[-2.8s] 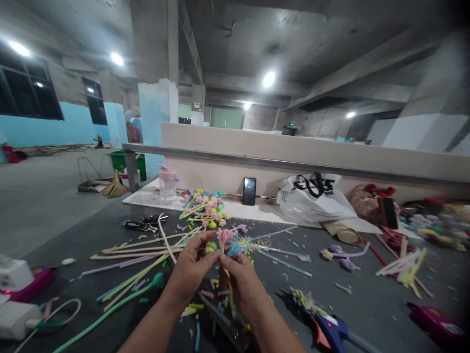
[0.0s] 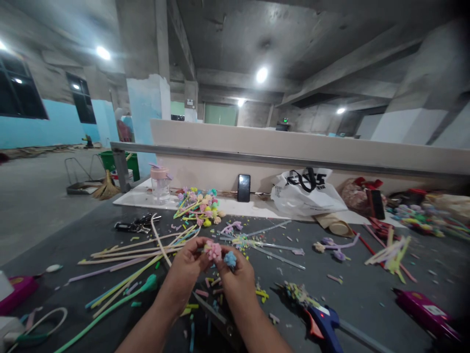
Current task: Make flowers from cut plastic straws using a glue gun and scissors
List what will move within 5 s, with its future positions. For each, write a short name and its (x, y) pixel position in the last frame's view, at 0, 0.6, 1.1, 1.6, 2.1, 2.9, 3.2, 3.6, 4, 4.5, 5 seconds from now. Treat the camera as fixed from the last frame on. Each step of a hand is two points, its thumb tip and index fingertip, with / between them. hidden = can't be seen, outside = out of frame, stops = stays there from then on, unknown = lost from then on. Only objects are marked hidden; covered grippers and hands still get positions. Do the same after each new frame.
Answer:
pink, blue and yellow straw flower bunch: (219, 257) (225, 253) (225, 253) (224, 253) (219, 263) (228, 253) (220, 257) (217, 257) (221, 258) stops
left hand: (216, 250)/(213, 242) (217, 257)/(215, 241) (212, 253)/(215, 252) (217, 262)/(221, 241) (220, 273)/(222, 265) (212, 254)/(219, 251) (217, 262)/(212, 235) (208, 251)/(211, 240) (211, 253)/(214, 246) (213, 260)/(214, 239) (213, 257)/(214, 237)
right hand: (216, 257)/(215, 251) (217, 253)/(221, 246) (214, 254)/(217, 253) (219, 257)/(223, 253) (216, 274)/(215, 264) (216, 254)/(221, 256) (214, 262)/(216, 260) (214, 259)/(212, 247) (218, 255)/(216, 254) (220, 251)/(220, 248) (219, 253)/(218, 252)

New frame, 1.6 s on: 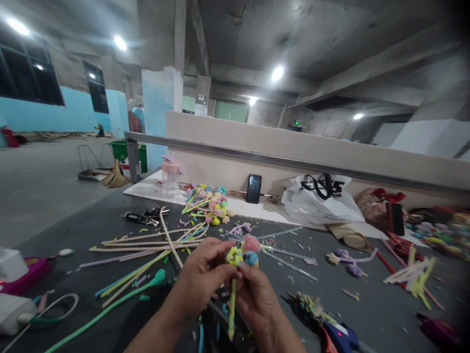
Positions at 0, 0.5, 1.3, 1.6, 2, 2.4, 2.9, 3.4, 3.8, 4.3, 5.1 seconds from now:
pink, blue and yellow straw flower bunch: (241, 258) (236, 268) (244, 259) (235, 262) (232, 261) (237, 263) (240, 260) (238, 261) (237, 262) (239, 264) (238, 278)
left hand: (234, 267)/(238, 245) (238, 280)/(240, 272) (228, 258)/(235, 255) (232, 266)/(228, 237) (224, 254)/(226, 242) (226, 256)/(229, 249) (228, 264)/(230, 242) (228, 261)/(229, 240) (231, 259)/(233, 248) (230, 264)/(234, 241) (234, 269)/(242, 261)
right hand: (236, 262)/(239, 258) (232, 280)/(230, 269) (232, 258)/(235, 260) (228, 265)/(230, 263) (228, 262)/(227, 250) (233, 259)/(231, 258) (236, 255)/(235, 252) (236, 257)/(233, 256) (234, 260)/(231, 258) (237, 259)/(233, 257) (235, 269)/(232, 267)

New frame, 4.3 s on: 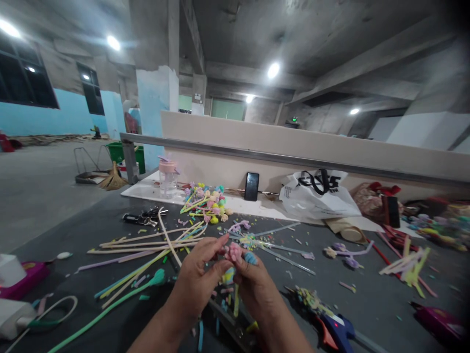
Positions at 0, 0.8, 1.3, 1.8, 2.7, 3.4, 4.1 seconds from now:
pink, blue and yellow straw flower bunch: (236, 260) (235, 274) (234, 262) (233, 261) (236, 260) (238, 262) outside
left hand: (227, 260)/(231, 238) (231, 265)/(239, 257) (227, 257)/(232, 239) (228, 257)/(232, 241) (215, 245)/(225, 233) (228, 260)/(232, 233) outside
right hand: (234, 255)/(231, 253) (232, 265)/(229, 263) (232, 256)/(230, 256) (230, 257)/(229, 258) (235, 255)/(230, 254) (232, 259)/(229, 259) unknown

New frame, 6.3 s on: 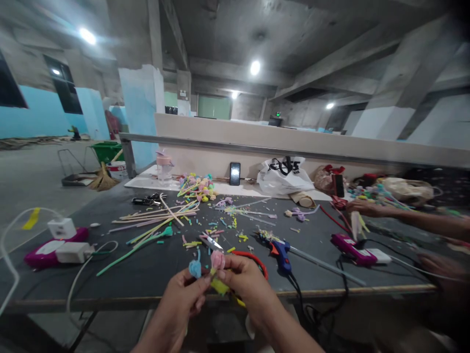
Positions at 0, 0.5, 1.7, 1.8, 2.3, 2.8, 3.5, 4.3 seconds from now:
pink, blue and yellow straw flower bunch: (212, 272) (211, 269) (219, 281) (219, 281) (219, 283) (220, 283) (219, 287) (212, 269)
left hand: (214, 274)/(211, 275) (213, 271)/(211, 273) (218, 280)/(218, 288) (218, 281)/(220, 286) (219, 283)/(219, 293) (221, 283)/(219, 294) (221, 289)/(221, 295) (212, 275)/(212, 277)
right hand: (214, 275)/(211, 272) (211, 271)/(212, 266) (220, 286)/(218, 278) (219, 286)/(218, 279) (222, 287)/(218, 283) (222, 283)/(218, 282) (220, 291)/(219, 285) (223, 276)/(216, 263)

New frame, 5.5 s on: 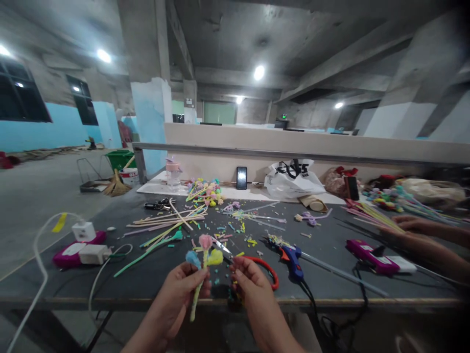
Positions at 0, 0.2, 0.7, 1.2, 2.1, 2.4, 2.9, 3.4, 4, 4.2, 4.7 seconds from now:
pink, blue and yellow straw flower bunch: (205, 259) (204, 252) (208, 258) (203, 265) (219, 252) (212, 258) (218, 278) (224, 289) (215, 285) (215, 283) (218, 285)
left hand: (210, 269)/(206, 273) (208, 259)/(209, 261) (199, 251)/(201, 236) (195, 250)/(198, 245) (214, 271)/(218, 269) (220, 272)/(223, 283) (223, 291)/(224, 300) (228, 302)/(233, 310) (218, 280)/(215, 280) (218, 280)/(214, 279) (218, 282)/(217, 283)
right hand: (232, 269)/(234, 261) (219, 274)/(217, 271) (211, 284)/(219, 299) (211, 294)/(214, 307) (222, 272)/(221, 280) (212, 283)/(212, 294) (241, 271)/(233, 258) (229, 290)/(223, 267) (231, 280)/(232, 279) (229, 281)/(230, 287) (227, 278)/(229, 287)

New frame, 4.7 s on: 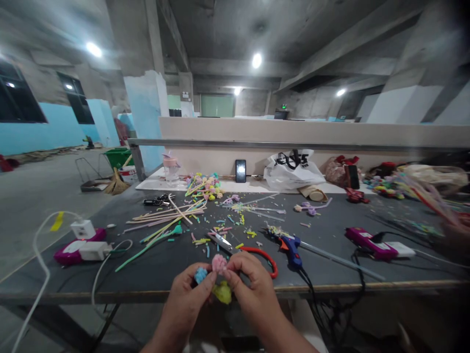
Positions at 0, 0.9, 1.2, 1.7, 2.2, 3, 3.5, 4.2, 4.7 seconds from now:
pink, blue and yellow straw flower bunch: (216, 276) (215, 276) (217, 277) (215, 278) (214, 278) (204, 271) (210, 251) (234, 196) (222, 191)
left hand: (216, 273)/(215, 273) (217, 270)/(215, 277) (219, 271)/(216, 280) (220, 273)/(217, 278) (219, 270)/(215, 282) (208, 259)/(208, 268) (205, 242)/(216, 245) (147, 176)/(144, 180) (174, 220)/(173, 226)
right hand: (225, 269)/(227, 277) (233, 267)/(230, 269) (230, 269)/(223, 270) (227, 271)/(226, 277) (231, 269)/(232, 278) (236, 258)/(232, 241) (229, 239)/(218, 231) (218, 194)/(218, 195) (211, 197)/(208, 202)

